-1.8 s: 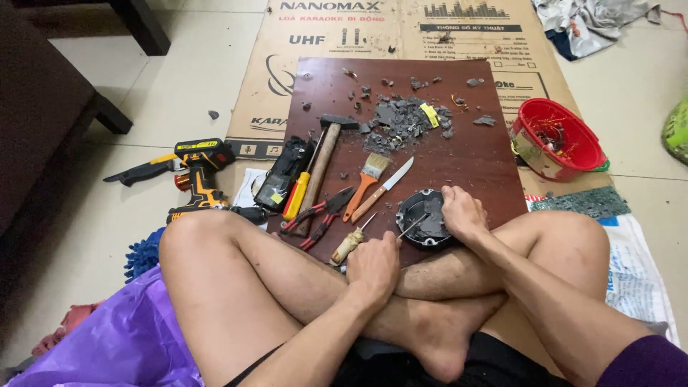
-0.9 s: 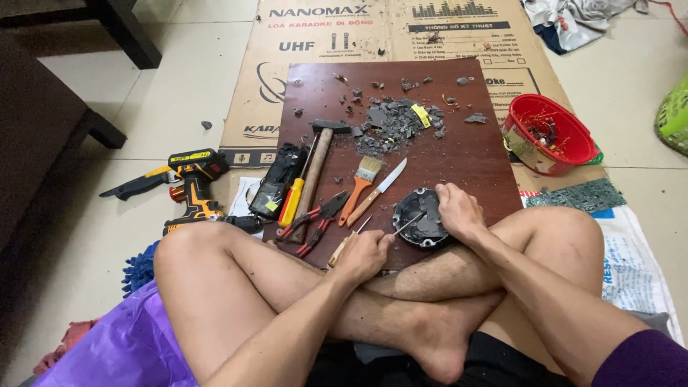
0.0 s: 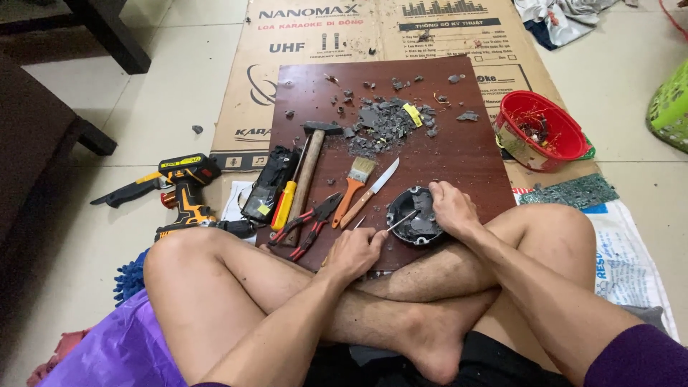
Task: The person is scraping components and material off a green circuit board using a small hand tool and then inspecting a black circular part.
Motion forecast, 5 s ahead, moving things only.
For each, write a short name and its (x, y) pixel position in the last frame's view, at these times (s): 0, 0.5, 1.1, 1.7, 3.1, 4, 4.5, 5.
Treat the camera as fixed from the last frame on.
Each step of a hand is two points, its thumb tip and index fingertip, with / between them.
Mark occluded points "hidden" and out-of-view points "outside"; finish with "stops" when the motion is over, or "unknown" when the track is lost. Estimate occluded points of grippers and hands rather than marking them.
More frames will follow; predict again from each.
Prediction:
thin blue-handled screwdriver: (388, 229) (385, 228) (390, 232) (389, 232) (377, 229) (344, 217) (334, 216) (317, 220)
black perforated plastic disc: (410, 210) (405, 209) (412, 213) (428, 211) (440, 186) (363, 227) (362, 227) (347, 225)
large flat gray piece with hole: (424, 214) (421, 209) hidden hidden (432, 191) (378, 231) (392, 235) (400, 227)
left hand: (385, 234)/(377, 253) (381, 232)/(375, 251) (386, 237)/(376, 253) (384, 240)/(374, 253) (375, 238)/(370, 251) (358, 223)/(360, 229) (348, 218)/(350, 226) (332, 216)/(334, 226)
right hand: (430, 185)/(431, 199) (432, 185)/(431, 187) (419, 230)/(422, 196) (438, 221)/(445, 212) (441, 188)/(456, 193) (356, 234)/(372, 232) (393, 219)/(390, 219) (412, 210)/(407, 212)

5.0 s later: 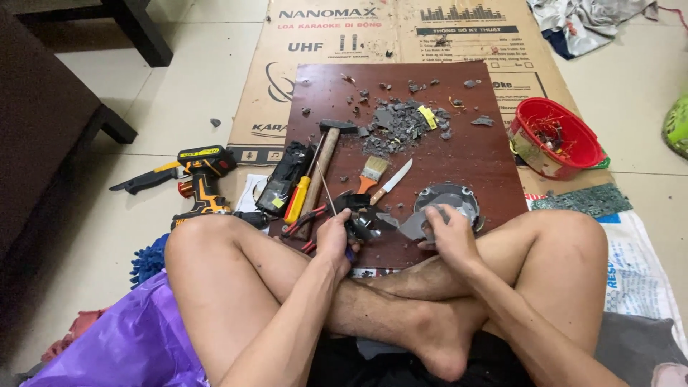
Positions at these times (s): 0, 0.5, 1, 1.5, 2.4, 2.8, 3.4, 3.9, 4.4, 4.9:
thin blue-handled screwdriver: (334, 212) (340, 211) (350, 218) (358, 216) (350, 212) (345, 216) (360, 213) (365, 217) (356, 213) (368, 214)
black perforated plastic disc: (363, 218) (374, 219) (371, 231) (375, 236) (374, 239) (374, 233) (378, 226) (380, 235) (375, 234) (384, 238)
large flat gray piece with hole: (415, 225) (449, 145) stops
left hand: (349, 209)/(350, 219) (353, 209)/(354, 219) (361, 212)/(364, 221) (377, 217)/(375, 225) (375, 222)/(370, 228) (367, 215)/(365, 222) (396, 235)/(385, 231) (382, 243)/(377, 238) (380, 241)/(375, 236) (390, 245)/(385, 246)
right hand: (429, 208)/(424, 209) (394, 191)/(412, 177) (389, 235)/(385, 229) (386, 235)/(396, 244) (387, 237)/(402, 242) (385, 250)/(394, 237) (398, 241)/(399, 245) (394, 248)/(406, 249) (391, 244)/(404, 246) (402, 239)/(411, 248)

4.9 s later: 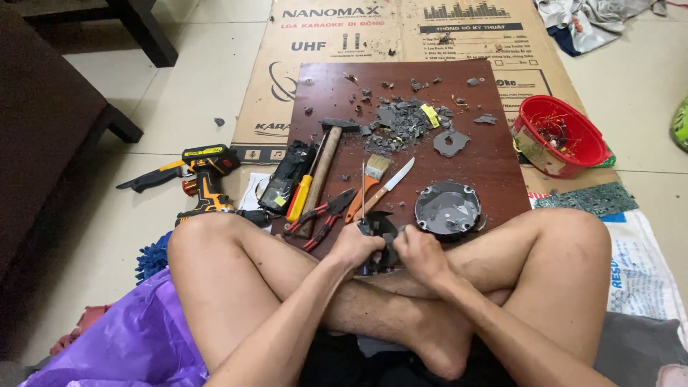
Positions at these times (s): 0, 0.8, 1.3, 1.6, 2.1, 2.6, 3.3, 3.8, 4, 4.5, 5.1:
round black metal housing: (447, 209) (447, 209) (447, 209) (447, 209) (447, 209) (447, 209) (447, 209) (447, 209) (439, 210) (430, 218) (428, 211)
thin blue-handled screwdriver: (363, 213) (352, 210) (364, 212) (348, 211) (340, 216) (342, 209) (370, 220) (371, 228) (378, 232) (391, 233) (388, 226)
black perforated plastic disc: (380, 236) (374, 224) (379, 229) (373, 225) (367, 221) (423, 192) (430, 202) (628, 118) (629, 100) stops
small gray fragment: (401, 236) (439, 166) stops
left hand: (386, 244)/(381, 244) (379, 234)/(374, 229) (382, 242)/(380, 239) (373, 226)/(370, 224) (366, 213)/(362, 217) (353, 205)/(353, 218) (368, 231)/(363, 241) (368, 243)/(367, 235) (374, 244)/(377, 235) (383, 244)/(384, 247) (376, 238)/(377, 240)
right hand: (398, 237)/(407, 246) (394, 216)/(395, 223) (382, 239)/(400, 245) (381, 225)/(389, 232) (416, 151)/(417, 166) (444, 185)/(444, 197) (445, 193)/(441, 197) (455, 189)/(475, 184) (462, 202)/(456, 186) (449, 207)/(440, 195) (438, 194)/(435, 198)

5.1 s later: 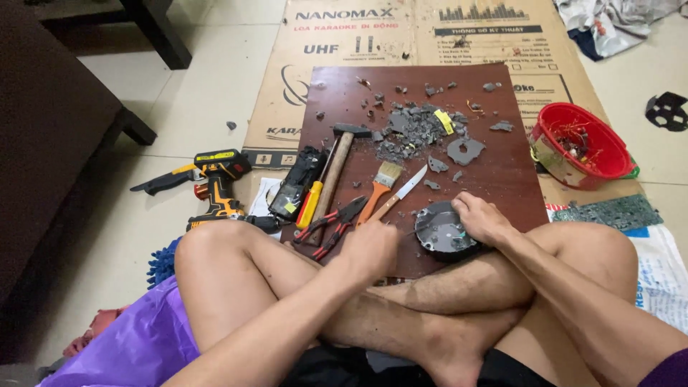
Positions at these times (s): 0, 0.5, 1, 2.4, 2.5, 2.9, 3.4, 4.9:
round black metal housing: (446, 229) (444, 234) (432, 239) (422, 243) (421, 246) (422, 245) (418, 244) (423, 234)
thin blue-handled screwdriver: (401, 235) (400, 229) (397, 251) (391, 241) (389, 244) stops
left hand: (388, 248)/(389, 249) (391, 240)/(398, 235) (383, 263)/(389, 261) (384, 256)/(393, 246) (383, 258)/(390, 248) (375, 258)/(381, 247) (375, 255)/(382, 246) (375, 257)/(378, 261)
right hand: (454, 203)/(450, 206) (448, 207)/(443, 210) (437, 211)/(431, 215) (437, 228)/(419, 213) (432, 238)/(416, 221) (435, 229)/(424, 223) (431, 228)/(417, 221) (433, 205)/(454, 201)

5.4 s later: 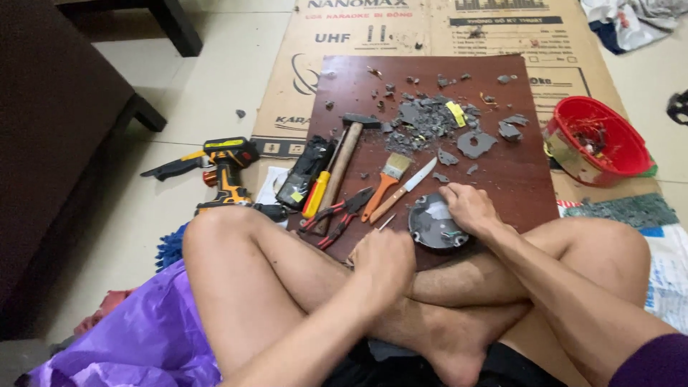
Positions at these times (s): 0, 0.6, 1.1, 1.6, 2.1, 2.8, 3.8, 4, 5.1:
thin blue-handled screwdriver: (414, 238) (403, 228) (412, 231) (395, 231) (398, 226) (396, 229) (385, 231) (385, 231) (385, 226)
left hand: (400, 247)/(398, 255) (393, 242)/(400, 235) (400, 256)/(402, 261) (382, 245)/(388, 244) (387, 242)/(387, 239) (380, 242)/(389, 240) (367, 248)/(377, 237) (367, 246)/(377, 235) (369, 244)/(378, 231)
right hand: (440, 190)/(437, 196) (441, 197)/(438, 205) (442, 200)/(441, 213) (445, 196)/(444, 204) (449, 197)/(446, 204) (447, 200)/(445, 210) (424, 239)/(425, 222) (423, 242)/(425, 227) (423, 238)/(418, 223)

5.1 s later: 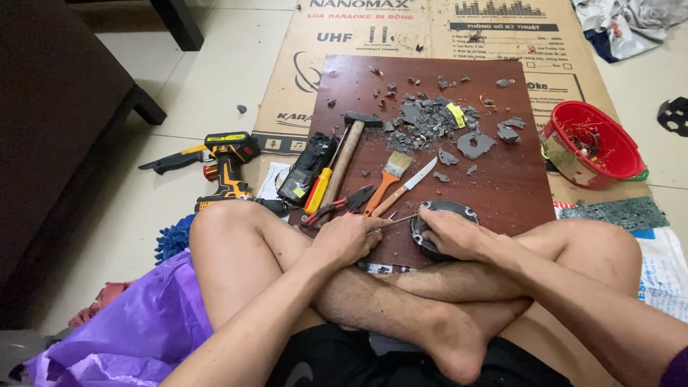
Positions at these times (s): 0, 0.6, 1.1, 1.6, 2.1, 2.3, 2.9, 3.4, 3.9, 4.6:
thin blue-handled screwdriver: (392, 221) (392, 228) (402, 265) (407, 248) (415, 244) (418, 242) (404, 226) (394, 231) stops
flat gray shard: (430, 223) (476, 145) (468, 151) stops
left hand: (377, 239)/(385, 227) (376, 243)/(384, 232) (395, 262)/(401, 254) (395, 262)/(396, 260) (409, 257)/(408, 262) (416, 268)/(409, 263) (393, 248)/(401, 236) (385, 242)/(392, 235) stops
right hand: (428, 236)/(423, 221) (452, 152)/(483, 137) (457, 195)/(460, 203) (447, 194)/(447, 190) (453, 192)/(453, 199) (464, 189)/(462, 202) (461, 193)/(459, 198) (421, 229)/(424, 217) (425, 222)/(428, 217) (440, 190)/(444, 186)

